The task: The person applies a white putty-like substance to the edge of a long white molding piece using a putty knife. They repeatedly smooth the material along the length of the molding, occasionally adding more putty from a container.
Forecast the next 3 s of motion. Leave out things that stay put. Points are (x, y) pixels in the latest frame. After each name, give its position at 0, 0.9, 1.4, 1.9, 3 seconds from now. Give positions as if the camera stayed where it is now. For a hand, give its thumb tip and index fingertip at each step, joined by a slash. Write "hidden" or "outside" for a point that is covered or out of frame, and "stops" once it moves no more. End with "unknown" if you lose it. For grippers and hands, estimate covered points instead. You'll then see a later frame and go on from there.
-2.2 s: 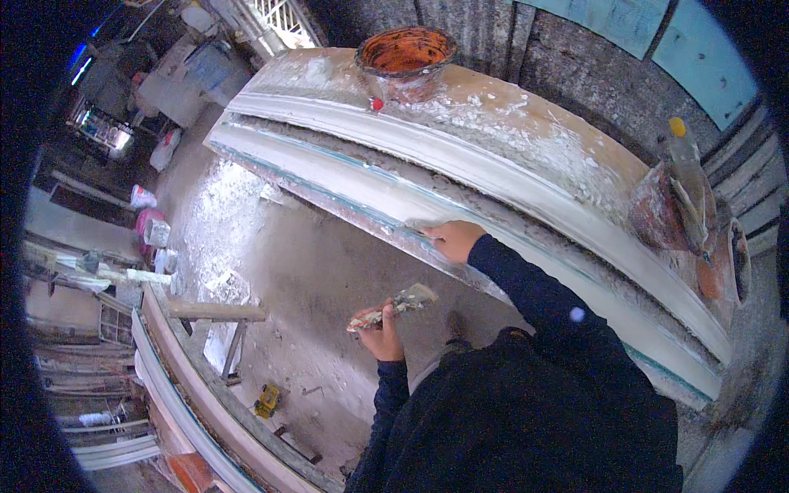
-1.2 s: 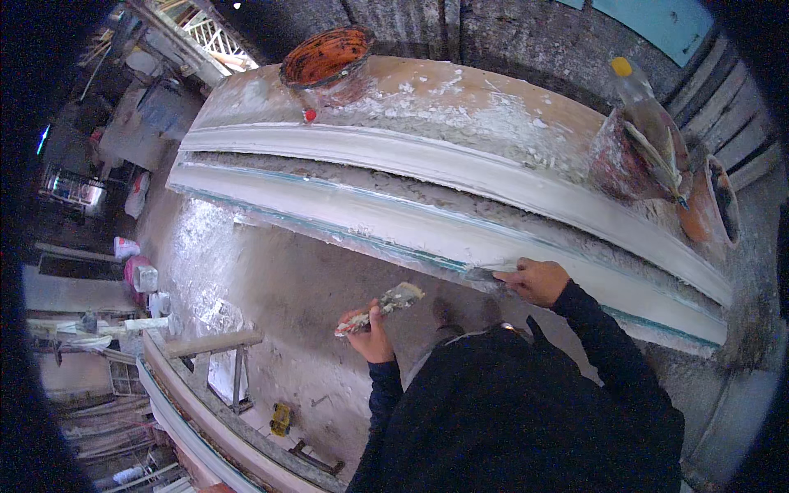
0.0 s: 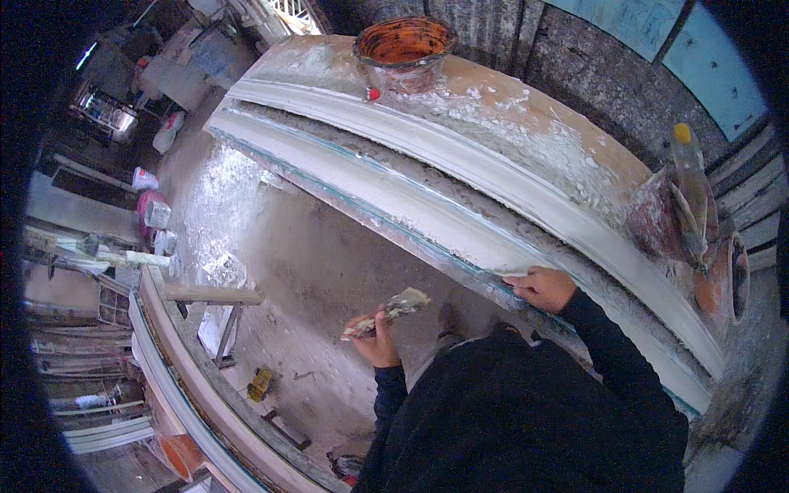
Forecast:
plaster-crusted paintbrush: (387, 314) (381, 315) (374, 314) (439, 301) (422, 261)
metal putty knife: (505, 274) (423, 235) (451, 245) (508, 286) (612, 309)
left hand: (380, 313)/(364, 316) (374, 314)/(359, 318) (370, 312)/(353, 315) (435, 301)/(418, 296) (423, 254)/(405, 255)
right hand: (516, 292)/(503, 280) (448, 251)/(438, 240) (459, 256)/(453, 247) (517, 293)/(512, 283) (615, 329)/(614, 310)

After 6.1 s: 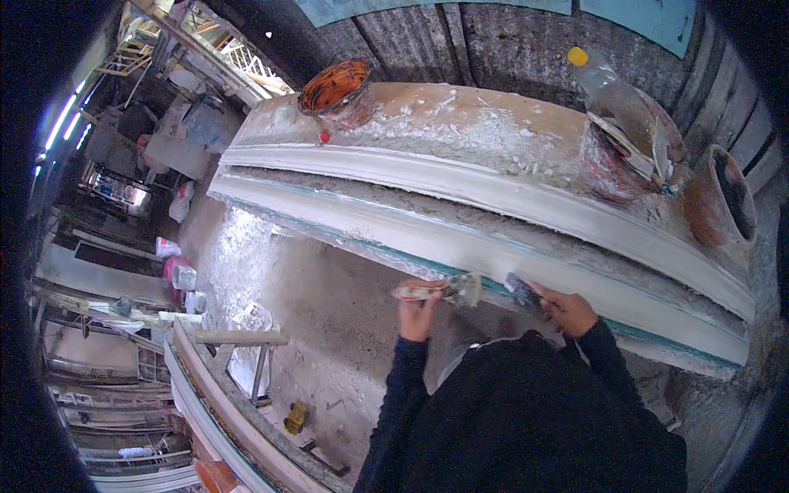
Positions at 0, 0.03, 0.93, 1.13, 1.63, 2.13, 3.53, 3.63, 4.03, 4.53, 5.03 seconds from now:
plaster-crusted paintbrush: (440, 291) (438, 293) (324, 291) (323, 286) (323, 297) (323, 304) (379, 299) (379, 306) (386, 321) (364, 302) (359, 296)
metal putty knife: (529, 296) (528, 295) (525, 292) (524, 290) (466, 271) (410, 247) (509, 285) (522, 292) (508, 286) (500, 285) (497, 284)
left hand: (427, 290)/(417, 284) (425, 289)/(416, 283) (314, 294)/(307, 296) (314, 289)/(308, 290) (315, 300)/(308, 302) (315, 307)/(309, 308) (369, 303)/(356, 302) (369, 312)/(357, 310) (375, 327)/(362, 328) (354, 306)/(342, 304) (350, 300)/(340, 299)
right hand: (545, 302)/(534, 280) (546, 300)/(535, 279) (538, 302)/(531, 283) (536, 300)/(527, 281) (482, 282)/(469, 260) (423, 258)/(412, 237) (527, 306)/(520, 280) (533, 307)/(527, 280) (524, 303)/(516, 276) (512, 302)/(507, 275) (507, 299)/(499, 273)

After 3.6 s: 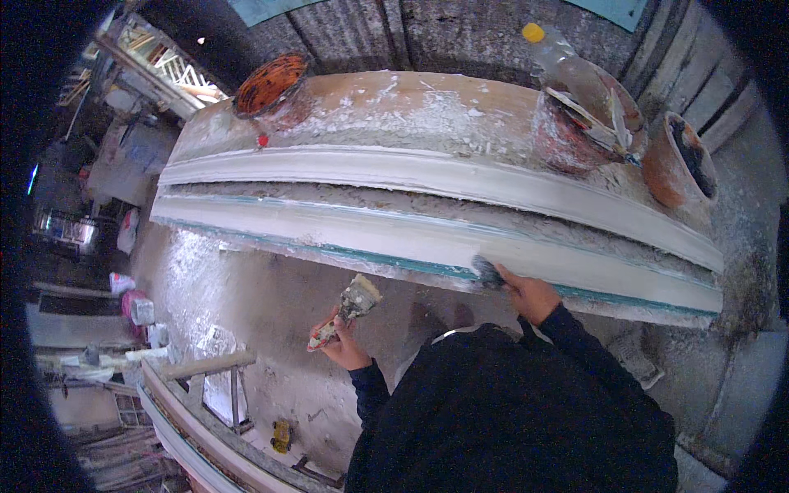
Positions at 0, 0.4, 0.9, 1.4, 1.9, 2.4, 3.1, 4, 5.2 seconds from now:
plaster-crusted paintbrush: (345, 311) (355, 325) (329, 309) (323, 303) (309, 312) (293, 314) (263, 323) (249, 316) (251, 294)
metal putty knife: (493, 275) (477, 271) (469, 271) (466, 270) (423, 260) (377, 247) (355, 242) (358, 245) (278, 230)
left hand: (336, 319)/(323, 319) (345, 334)/(332, 336) (320, 315)/(306, 315) (314, 309)/(304, 310) (301, 321)/(292, 323) (285, 325)/(277, 329) (255, 332)/(252, 336) (243, 321)/(240, 323) (245, 300)/(241, 301)
right hand: (507, 289)/(496, 263) (497, 286)/(485, 260) (484, 286)/(475, 260) (479, 285)/(467, 259) (440, 275)/(426, 248) (396, 261)/(381, 237) (366, 251)/(352, 229) (374, 257)/(357, 231) (297, 242)/(283, 221)

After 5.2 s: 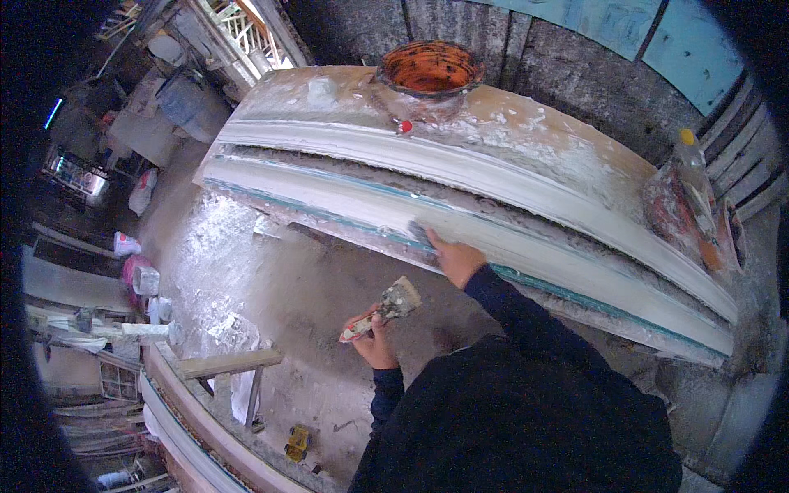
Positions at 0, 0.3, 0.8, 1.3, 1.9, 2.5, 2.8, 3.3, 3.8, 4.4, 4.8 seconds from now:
plaster-crusted paintbrush: (382, 309) (376, 321) (388, 308) (387, 320) (383, 322) (386, 315) (390, 314) (404, 313) (506, 283) (343, 242) (576, 288)
metal putty knife: (424, 238) (474, 241) (538, 279) (518, 271) (504, 266) (458, 245) (504, 267) (419, 226) (565, 270) (584, 270) (606, 280)
left hand: (375, 316)/(362, 315) (370, 327)/(359, 328) (379, 314)/(364, 313) (379, 327)/(365, 326) (376, 329)/(362, 330) (379, 321)/(366, 321) (383, 319)/(368, 319) (397, 318)/(382, 317) (501, 284)/(493, 279) (343, 239)/(331, 245) (575, 283)/(562, 277)
right hand: (447, 255)/(433, 229) (484, 257)/(473, 231) (550, 294)/(542, 268) (530, 286)/(520, 260) (517, 282)/(505, 255) (479, 261)/(460, 238) (523, 283)/(506, 260) (441, 241)/(422, 218) (577, 291)/(572, 263) (592, 292)/(593, 264) (608, 300)/(614, 276)

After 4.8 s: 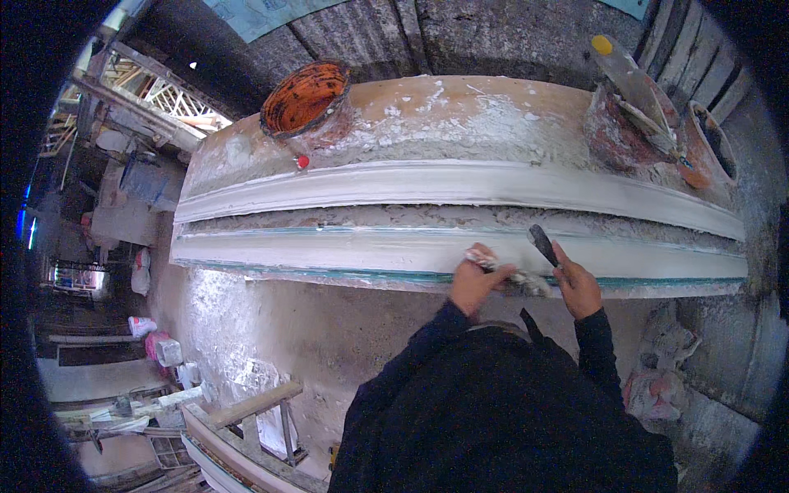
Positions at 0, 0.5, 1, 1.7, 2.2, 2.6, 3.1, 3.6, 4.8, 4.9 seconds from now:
plaster-crusted paintbrush: (507, 272) (369, 279) (518, 254) (363, 275) (553, 264) (378, 283) (446, 282) (255, 303) (309, 271) (264, 282)
metal putty knife: (547, 250) (580, 251) (627, 230) (647, 248) (613, 220) (626, 240) (574, 218) (561, 222) (417, 276) (406, 279)
left hand: (504, 268)/(488, 264) (354, 271)/(341, 276) (502, 241)/(493, 244) (363, 267)/(356, 271) (550, 257)/(535, 262) (393, 274)/(385, 280) (425, 272)/(410, 277) (249, 295)/(248, 305) (294, 269)/(290, 275) (258, 277)/(255, 285)
right hand: (557, 273)/(557, 243) (585, 272)/(590, 245) (621, 246)/(635, 229) (640, 263)/(657, 250) (609, 243)/(626, 221) (620, 258)/(635, 239) (574, 242)/(586, 216) (561, 247)/(570, 219) (445, 285)/(417, 267) (435, 284)/(404, 272)

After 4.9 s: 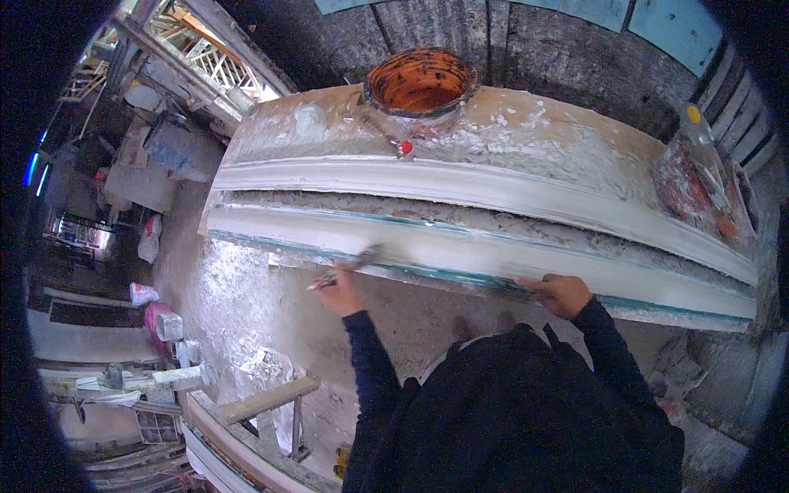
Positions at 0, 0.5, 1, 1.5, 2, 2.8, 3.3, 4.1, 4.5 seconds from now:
plaster-crusted paintbrush: (346, 267) (324, 321) (357, 323) (408, 312) (471, 281) (443, 267) (445, 287) (520, 298) (546, 293)
metal putty knife: (519, 287) (497, 280) (519, 286) (472, 250) (572, 262) (595, 272) (581, 270) (607, 257) (580, 256)
left hand: (341, 261)/(335, 270) (312, 321)/(309, 329) (347, 321)/(336, 325) (400, 313)/(389, 315) (458, 276)/(438, 273) (423, 270)/(399, 272) (440, 283)/(425, 288) (518, 297)/(506, 292) (547, 290)/(538, 285)
right hand: (544, 296)/(521, 280) (519, 291)/(490, 287) (545, 294)/(517, 286) (490, 263)/(471, 243) (580, 277)/(576, 252) (599, 288)/(594, 262) (588, 291)/(585, 266) (611, 277)/(606, 252) (586, 264)/(580, 252)

